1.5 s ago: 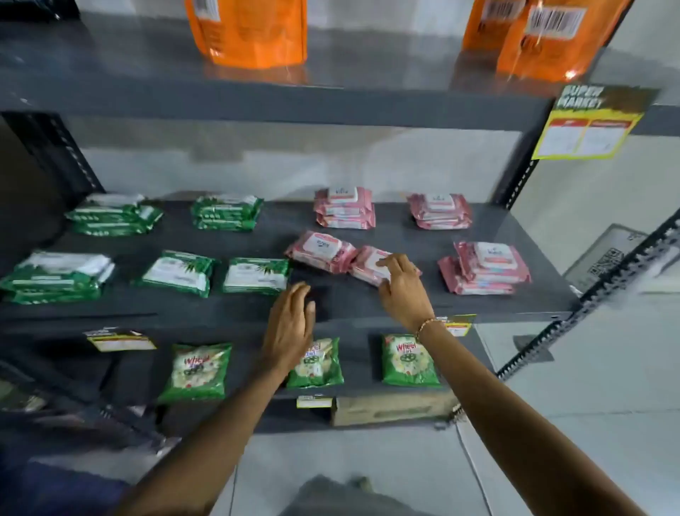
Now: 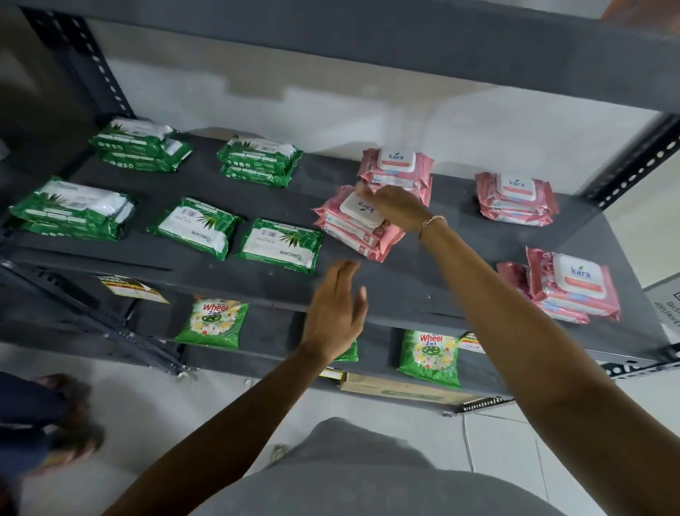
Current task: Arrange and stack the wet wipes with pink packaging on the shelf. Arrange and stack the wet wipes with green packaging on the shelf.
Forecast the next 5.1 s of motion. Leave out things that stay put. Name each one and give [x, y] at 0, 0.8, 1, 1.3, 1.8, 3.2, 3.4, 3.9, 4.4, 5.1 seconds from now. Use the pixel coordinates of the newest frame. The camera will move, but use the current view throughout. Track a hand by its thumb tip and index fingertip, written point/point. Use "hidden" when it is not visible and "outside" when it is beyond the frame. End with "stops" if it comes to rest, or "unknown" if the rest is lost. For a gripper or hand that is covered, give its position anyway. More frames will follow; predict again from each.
pink wet wipes pack: [359, 211] [384, 218] [387, 216] [400, 231] [406, 244] [398, 245] stops
stack of pink wet wipes packs: [355, 235] [394, 247] [396, 246] [399, 263] [402, 278] [390, 277] stops
green wet wipes pack: [280, 246] [280, 246] [280, 246] [280, 246] [280, 246] [288, 229] [212, 214] [183, 209] [207, 217] [216, 216]
green wet wipes pack: [195, 227] [195, 227] [195, 227] [195, 227] [195, 227] [195, 227] [195, 227] [195, 227] [213, 246] [228, 245]
left hand: [363, 288]/[358, 263] [388, 217]/[364, 244] [372, 222]/[380, 248] [381, 231]/[378, 248] [382, 244]/[384, 258] [161, 281]/[155, 260] [158, 279]/[154, 258] [152, 258]/[154, 258] [195, 197]/[198, 216] [190, 193]/[187, 230]
right hand: [353, 192]/[364, 212] [393, 192]/[398, 202] [398, 200]/[400, 226] [414, 225]/[419, 250] [419, 243]/[424, 263] [275, 250]/[308, 222] [204, 237]/[235, 202] [159, 214]/[204, 192] [199, 208]/[257, 203] [228, 210]/[259, 229]

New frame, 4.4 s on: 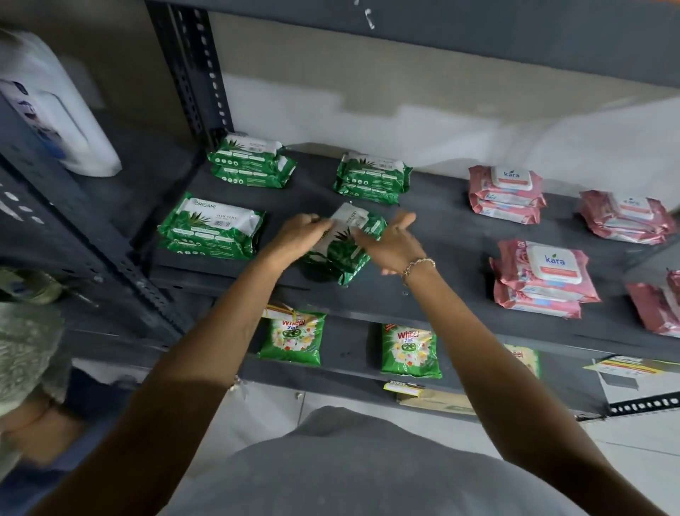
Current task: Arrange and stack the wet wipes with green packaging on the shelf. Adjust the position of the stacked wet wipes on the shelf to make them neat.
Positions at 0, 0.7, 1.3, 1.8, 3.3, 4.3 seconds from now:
stack of pink wet wipes packs: [539, 299] [539, 299] [539, 299] [539, 299] [544, 297] [518, 296]
green wet wipes pack: [348, 236] [352, 235] [360, 239] [364, 241] [382, 242] [372, 246]
green wet wipes pack: [338, 264] [351, 263] [356, 268] [359, 270] [354, 265] [354, 265]
left hand: [336, 216]/[331, 234] [340, 213]/[316, 248] [344, 220]/[329, 246] [345, 218]/[331, 246] [539, 261]/[522, 282] [393, 238]/[373, 211]
right hand: [351, 228]/[395, 222] [366, 229]/[380, 247] [374, 234]/[385, 253] [377, 235]/[388, 257] [571, 263]/[561, 283] [537, 256]/[542, 236]

